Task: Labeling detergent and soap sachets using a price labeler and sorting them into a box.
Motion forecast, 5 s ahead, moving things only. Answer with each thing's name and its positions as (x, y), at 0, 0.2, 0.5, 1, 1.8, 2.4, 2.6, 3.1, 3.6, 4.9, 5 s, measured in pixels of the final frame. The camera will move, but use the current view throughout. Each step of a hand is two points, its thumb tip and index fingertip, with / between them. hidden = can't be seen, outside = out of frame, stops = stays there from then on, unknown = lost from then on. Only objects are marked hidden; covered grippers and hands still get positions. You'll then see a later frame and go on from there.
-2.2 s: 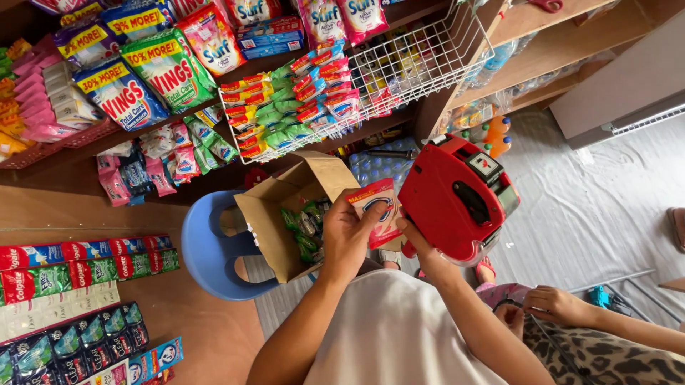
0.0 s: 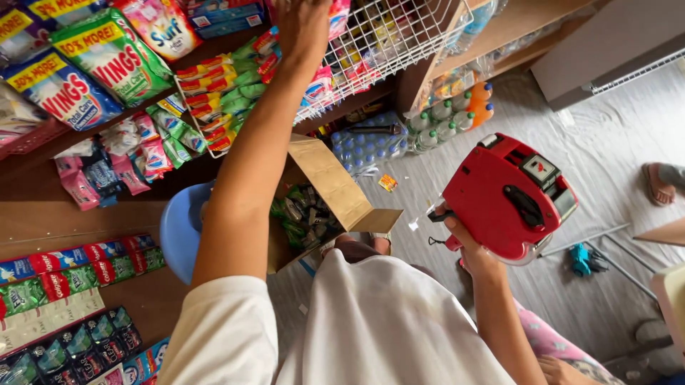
red price labeler: (507, 198) (499, 204) (488, 210) (478, 215) (471, 220) (421, 220) (423, 227) (501, 231) hidden hidden hidden
green Bioderm soap sachets: hidden hidden hidden hidden hidden hidden hidden hidden (285, 207) (304, 227) (304, 225)
right hand: (447, 220)/(458, 197) (442, 227)/(450, 205) (435, 232)/(445, 213) (431, 236)/(443, 216) (424, 249)/(428, 226) (387, 255)/(390, 237) (393, 262)/(404, 234) (430, 260)/(444, 214) (569, 289)/(544, 283) (306, 235)/(308, 214) (308, 235)/(309, 216)

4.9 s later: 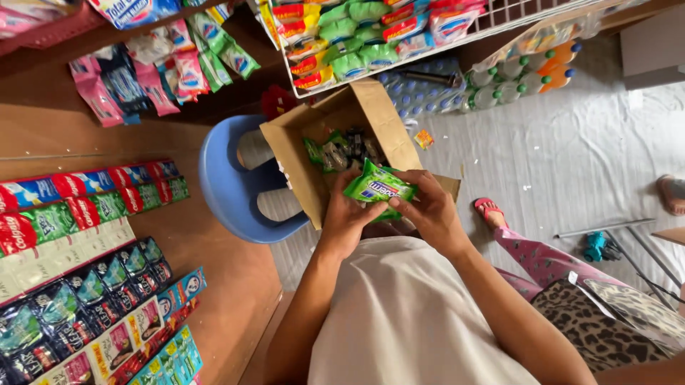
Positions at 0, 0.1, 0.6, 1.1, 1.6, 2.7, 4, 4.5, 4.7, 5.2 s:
green Bioderm soap sachets: (380, 187) (386, 186) (419, 188) (457, 199) (392, 178) (311, 161) (351, 147) (363, 144) (360, 146) (361, 152)
pink soap sachet: hidden hidden outside outside outside outside (287, 159) (291, 157) (286, 159) (228, 147)
left hand: (380, 203)/(364, 169) (385, 209)/(367, 167) (390, 202)/(395, 160) (364, 197)/(400, 174) (345, 199)/(351, 163) outside (299, 176)/(275, 121) (313, 178)/(279, 121) (307, 176)/(278, 120) (208, 151)/(214, 125)
right hand: (393, 200)/(396, 174) (399, 201)/(400, 177) (446, 211)/(441, 184) (456, 227)/(471, 199) (371, 214)/(373, 173) (286, 195)/(286, 149) (315, 173)/(320, 137) (333, 169)/(339, 128) (340, 169)/(338, 130) (365, 161)/(333, 138)

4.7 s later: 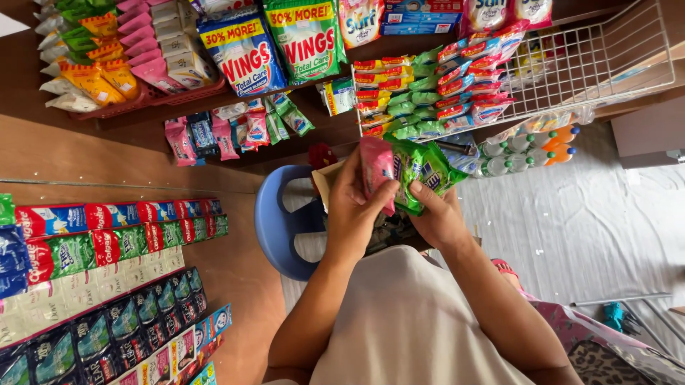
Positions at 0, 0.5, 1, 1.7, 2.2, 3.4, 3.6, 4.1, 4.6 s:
green Bioderm soap sachets: (423, 171) (420, 177) (424, 183) (414, 191) (399, 216) (358, 195) (341, 194) (351, 204) (385, 225)
pink soap sachet: (377, 171) (331, 158) (134, 72) (168, 89) hidden hidden hidden hidden hidden
left hand: (397, 184)/(373, 140) (317, 159)/(321, 140) (146, 82)/(113, 64) (174, 104)/(151, 80) (392, 218)/(390, 196) (356, 193)/(351, 182) (339, 190)/(334, 182) (349, 197)/(346, 190) (388, 218)/(383, 208)
right hand: (416, 184)/(410, 155) (434, 180)/(400, 163) (438, 196)/(412, 169) (421, 206)/(400, 178) (396, 228)/(395, 208) (522, 230)/(472, 222) (543, 239)/(502, 235) (498, 227)/(494, 216) (414, 257)/(406, 226)

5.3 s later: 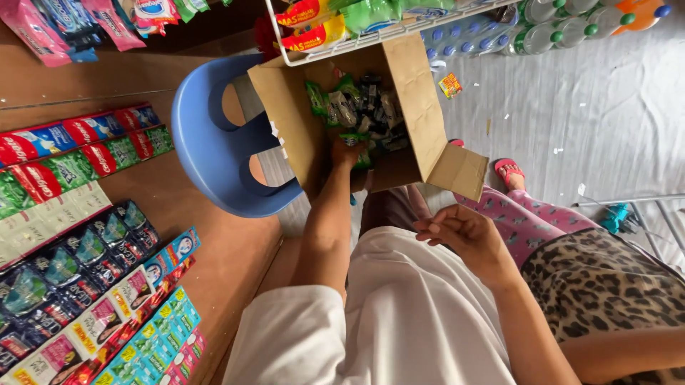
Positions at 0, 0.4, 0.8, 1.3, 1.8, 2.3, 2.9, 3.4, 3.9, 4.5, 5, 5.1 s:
green Bioderm soap sachets: (356, 150) hidden hidden hidden hidden hidden (306, 202) (306, 202) hidden hidden hidden hidden
dark blue Bioderm soap sachet: hidden hidden hidden (350, 99) (358, 96) (337, 109) (360, 196) (389, 209) (413, 199) (423, 176) (404, 173) (401, 173)
dark blue Bioderm soap sachet: hidden hidden hidden hidden hidden hidden hidden hidden hidden (367, 114) (333, 183) (330, 182)
left hand: (368, 139)/(349, 128) (361, 116)/(328, 105) (360, 110)/(342, 91) (362, 99)/(347, 96) (369, 100)/(353, 88) (325, 95)/(330, 93) (311, 151)/(370, 164) (344, 178)/(376, 194) (354, 131)/(357, 130) (367, 115)/(362, 103) (349, 209)/(324, 201) (344, 210)/(313, 200)
right hand: (436, 226)/(434, 225) (459, 232)/(455, 232) (462, 227)/(460, 230) (459, 232)/(457, 233) (455, 229)/(453, 232) (457, 219)/(455, 220) (449, 233)/(447, 230) (440, 256)/(440, 253) (426, 230)/(428, 225) (437, 199)/(438, 197) (430, 196)/(430, 192) (426, 202)/(426, 197)

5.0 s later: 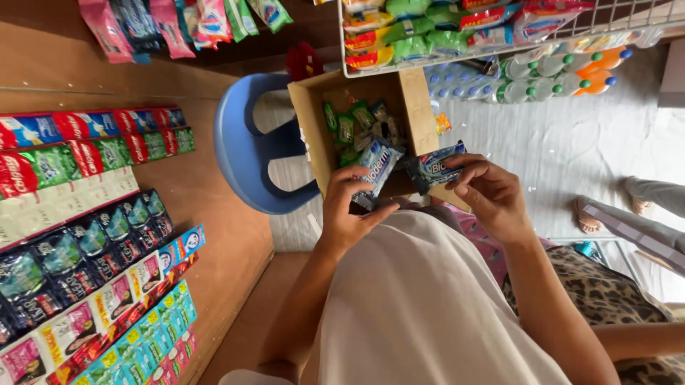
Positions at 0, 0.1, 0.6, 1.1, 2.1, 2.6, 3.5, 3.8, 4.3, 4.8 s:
dark blue Bioderm soap sachet: (438, 167) (438, 164) (438, 180) (438, 193) (437, 190) (427, 190) outside outside (207, 53) (289, 107)
dark blue Bioderm soap sachet: (376, 169) (377, 166) (366, 161) (371, 161) (371, 145) (385, 149) outside outside (165, 56) (249, 104)
left hand: (385, 195)/(369, 182) (384, 193)/(362, 179) (369, 190)/(348, 147) (367, 181)/(356, 144) (344, 142)/(383, 158) (356, 146)/(387, 131) outside outside (200, 76)/(182, 32) (272, 127)/(262, 74)
right hand: (459, 187)/(459, 184) (457, 190)/(458, 186) (459, 213)/(460, 209) (450, 229)/(451, 229) (451, 228)/(452, 228) (443, 232)/(443, 228) (447, 182)/(447, 176) (464, 161)/(465, 155) (487, 136)/(486, 128) (474, 130)/(473, 117)

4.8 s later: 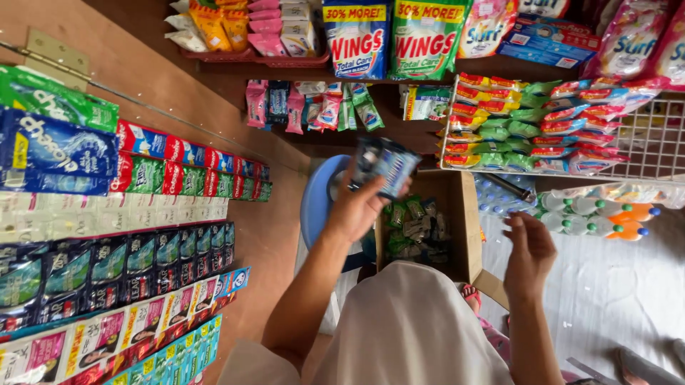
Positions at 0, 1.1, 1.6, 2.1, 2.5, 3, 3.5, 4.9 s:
dark blue Bioderm soap sachet: (395, 170) (475, 230) (472, 234) (463, 231) (461, 229) (469, 231) (518, 242) (469, 247)
dark blue Bioderm soap sachet: (369, 163) (447, 236) (443, 237) (436, 233) (434, 232) (444, 226) (496, 235) (464, 233)
left hand: (382, 179)/(381, 148) (297, 36)/(310, 3) (310, 57)/(320, 5) (298, 50)/outside (289, 35)/outside (299, 20)/outside (468, 221)/(471, 197) (475, 231)/(480, 224)
right hand: (514, 223)/(514, 214) (463, 235)/(455, 216) (458, 238)/(451, 218) (450, 237)/(445, 216) (449, 235)/(441, 215) (467, 228)/(454, 209) (526, 236)/(510, 218) (611, 347)/(592, 347)

